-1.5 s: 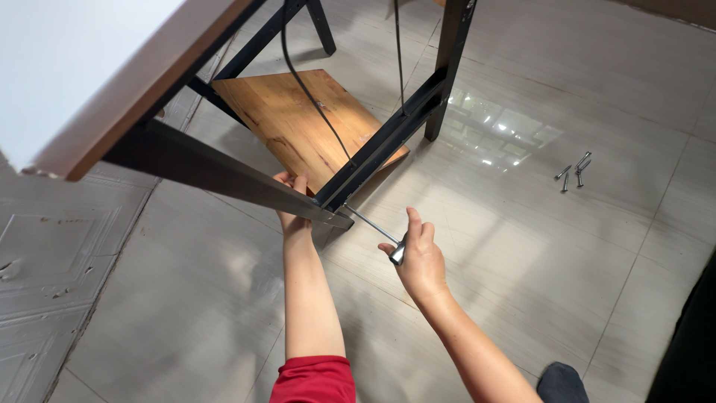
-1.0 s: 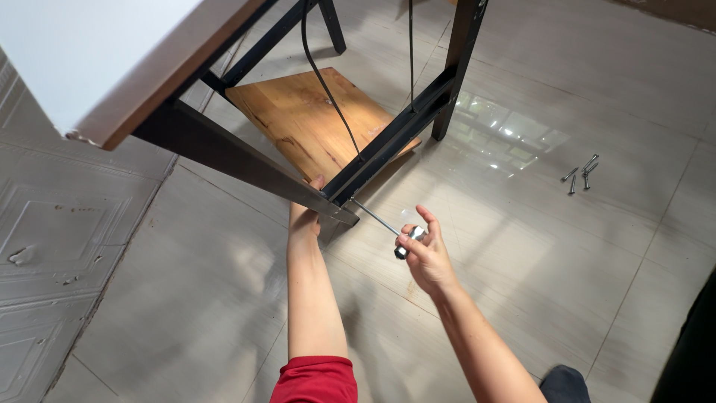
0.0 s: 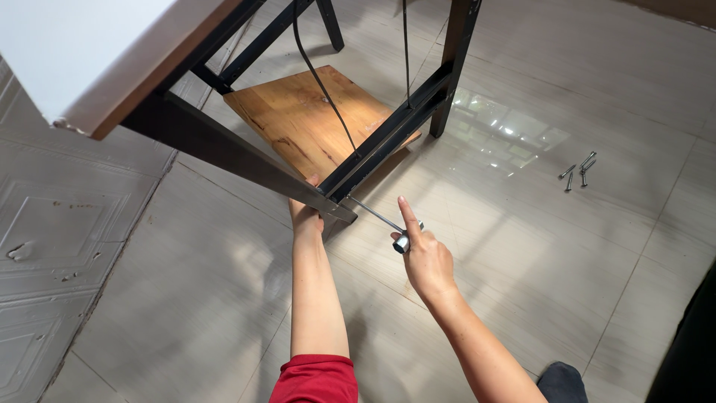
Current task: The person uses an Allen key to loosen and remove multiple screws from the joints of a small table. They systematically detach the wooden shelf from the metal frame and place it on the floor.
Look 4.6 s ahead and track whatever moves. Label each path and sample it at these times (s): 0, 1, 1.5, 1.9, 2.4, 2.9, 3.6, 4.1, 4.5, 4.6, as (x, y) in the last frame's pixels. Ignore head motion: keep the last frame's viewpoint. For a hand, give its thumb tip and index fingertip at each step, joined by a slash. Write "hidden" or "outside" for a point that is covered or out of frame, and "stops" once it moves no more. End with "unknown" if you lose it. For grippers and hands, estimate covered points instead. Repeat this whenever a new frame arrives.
right hand: (406, 244)/(404, 208) (383, 257)/(397, 213) (400, 242)/(395, 216) (407, 243)/(392, 221) (401, 247)/(399, 225) (398, 240)/(399, 217) (405, 237)/(390, 227) (393, 245)/(419, 207) (402, 241)/(385, 237) (407, 238)/(386, 237)

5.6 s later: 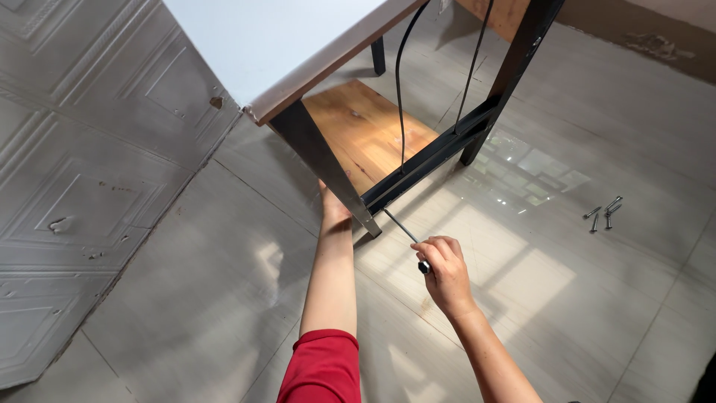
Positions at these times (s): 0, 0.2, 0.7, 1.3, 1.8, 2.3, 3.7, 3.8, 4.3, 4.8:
T-shaped metal wrench: (412, 238) (401, 241) (402, 249) (410, 278) (411, 281) (424, 272) (421, 260) (444, 258) (388, 280) (388, 280)
square wooden shelf board: (360, 134) (355, 135) (344, 137) (347, 140) (354, 134) (356, 131) stops
silver screw: (385, 209) (385, 211) (400, 211) stops
left hand: (350, 174)/(332, 162) (342, 168)/(332, 166) (359, 181)/(342, 171) (357, 186)/(342, 173) (357, 187)/(350, 171) (357, 184)/(346, 167) stops
right hand: (428, 259)/(414, 246) (430, 255)/(415, 243) (433, 258)/(467, 208) (469, 264)/(444, 245) (446, 265)/(458, 227) (462, 260)/(488, 227) (466, 263)/(454, 257) (466, 264)/(468, 246) (430, 218)/(427, 236) (408, 217)/(409, 216)

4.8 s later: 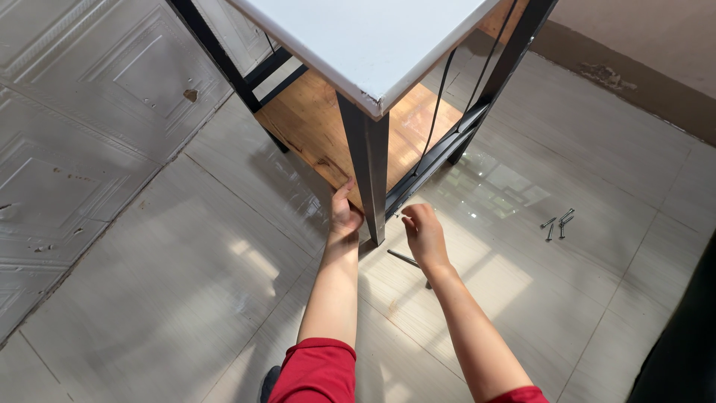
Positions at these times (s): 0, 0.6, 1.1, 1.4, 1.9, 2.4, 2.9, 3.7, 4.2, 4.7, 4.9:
square wooden shelf board: (357, 129) (359, 130) (359, 129) (360, 138) (347, 143) (329, 166) (313, 184) (325, 229) (354, 268) (385, 291) (450, 272)
white-topped table with black metal frame: (368, 113) (368, 113) (368, 113) (368, 113) (368, 113) (396, 97) (421, 78) (411, 79) stops
silver screw: (397, 215) (401, 217) (399, 217) (403, 218) (414, 225) hidden hidden hidden hidden hidden hidden
left hand: (352, 180)/(345, 166) (353, 181)/(346, 167) (354, 180)/(350, 166) (352, 182)/(356, 170) (339, 189)/(342, 177) (318, 216)/(304, 198) (301, 240)/(285, 219) (332, 290)/(324, 275) (326, 341)/(322, 314) (335, 359)/(337, 329) (391, 334)/(391, 299)
right hand: (405, 217)/(405, 217) (403, 209)/(394, 221) (403, 214)/(402, 214) (409, 221)/(406, 218) (416, 226)/(406, 220) (369, 232)/(383, 220) (402, 201)/(404, 191) (421, 198)/(435, 196) (423, 252)/(424, 237) (467, 309)/(454, 298) (521, 291)/(506, 285)

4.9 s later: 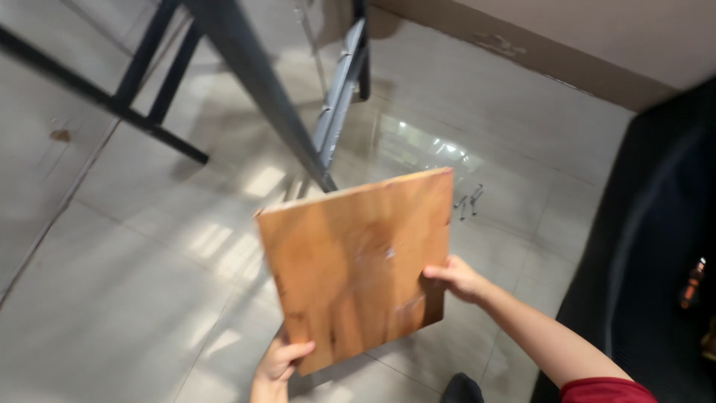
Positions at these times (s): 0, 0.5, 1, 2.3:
square wooden shelf board: (361, 266) (509, 166) (520, 124) (474, 110)
left hand: (309, 346)/(309, 307) (407, 178)/(414, 176) (446, 148)/(456, 144) (434, 173)/(435, 171)
right hand: (427, 270)/(417, 264) (572, 191)/(559, 190) (564, 141)/(550, 142) (519, 169)/(518, 163)

